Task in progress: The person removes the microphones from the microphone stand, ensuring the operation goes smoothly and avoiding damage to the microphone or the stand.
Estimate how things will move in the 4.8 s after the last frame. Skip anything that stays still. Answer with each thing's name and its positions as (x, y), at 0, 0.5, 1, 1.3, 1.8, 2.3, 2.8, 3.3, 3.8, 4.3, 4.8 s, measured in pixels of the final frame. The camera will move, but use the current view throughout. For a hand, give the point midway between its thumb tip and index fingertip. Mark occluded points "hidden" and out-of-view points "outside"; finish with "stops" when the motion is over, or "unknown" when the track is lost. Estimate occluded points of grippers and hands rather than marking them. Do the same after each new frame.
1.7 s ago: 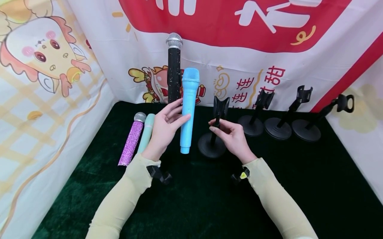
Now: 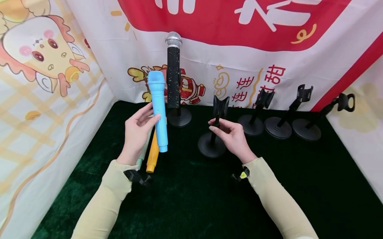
light blue microphone: (159, 111) (129, 107) (118, 126) (119, 133) (120, 137) stops
left hand: (153, 108) (125, 106) (115, 120) (116, 127) (118, 131) (117, 131) (118, 121) (140, 111) (179, 112) (209, 111) (216, 110)

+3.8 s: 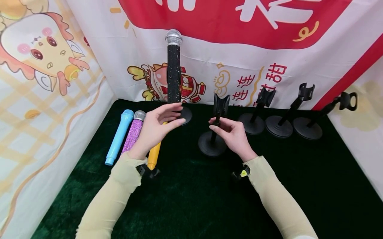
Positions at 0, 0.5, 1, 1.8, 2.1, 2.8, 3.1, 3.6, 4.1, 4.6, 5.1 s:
left hand: (179, 111) (210, 109) (217, 109) (218, 110) (218, 111) (216, 114) (216, 115) (216, 117) (216, 116) (194, 117) (172, 109)

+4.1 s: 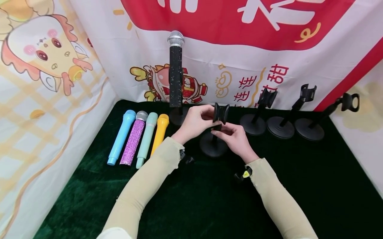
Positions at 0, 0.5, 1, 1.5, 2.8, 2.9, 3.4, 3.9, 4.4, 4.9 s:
black glitter microphone with silver head: (176, 69) (176, 69) (176, 69) (176, 69) (173, 66) (175, 65) (191, 80) (208, 94) (213, 101) (213, 101)
black round-base microphone stand: (217, 129) (217, 129) (220, 125) (230, 116) (229, 106) stops
black round-base microphone stand: (180, 108) (180, 108) (180, 108) (181, 108) (182, 101) (183, 102) (194, 118) (207, 130) (210, 134) (209, 134)
left hand: (218, 117) (195, 118) (174, 109) (172, 96) (180, 87) (181, 88) (193, 103) (204, 117) (208, 122) (195, 113)
right hand: (210, 129) (211, 129) (214, 124) (224, 113) (223, 103) (223, 103) (224, 105) (228, 115) (225, 122) (219, 122)

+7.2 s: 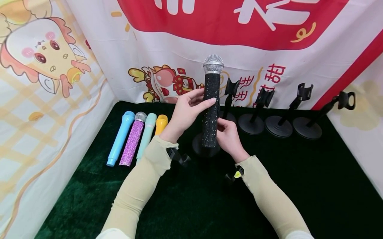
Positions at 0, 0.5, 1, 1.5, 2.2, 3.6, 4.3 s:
black glitter microphone with silver head: (211, 102) (212, 101) (213, 99) (213, 93) stops
left hand: (209, 94) (209, 93) (211, 90) (211, 84) (210, 83) (207, 95) (208, 94)

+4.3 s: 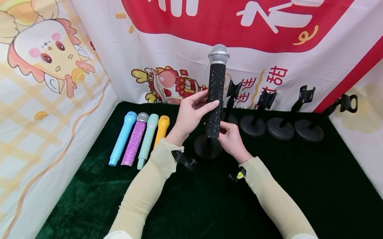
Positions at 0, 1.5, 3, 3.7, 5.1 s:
black glitter microphone with silver head: (216, 92) (216, 85) (215, 80) stops
left hand: (211, 96) (212, 87) (210, 84) (210, 94) (211, 94)

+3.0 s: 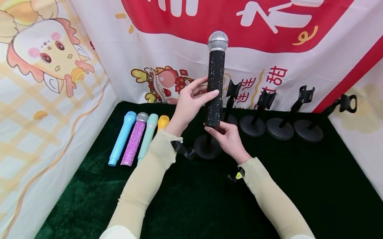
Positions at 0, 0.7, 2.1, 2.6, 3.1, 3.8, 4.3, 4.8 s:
black glitter microphone with silver head: (215, 80) (215, 80) (215, 78) (216, 75) (216, 73) (216, 68) (218, 60) (216, 59)
left hand: (210, 84) (209, 94) (210, 94) (211, 90) (211, 88) (211, 82) (212, 77) (211, 75)

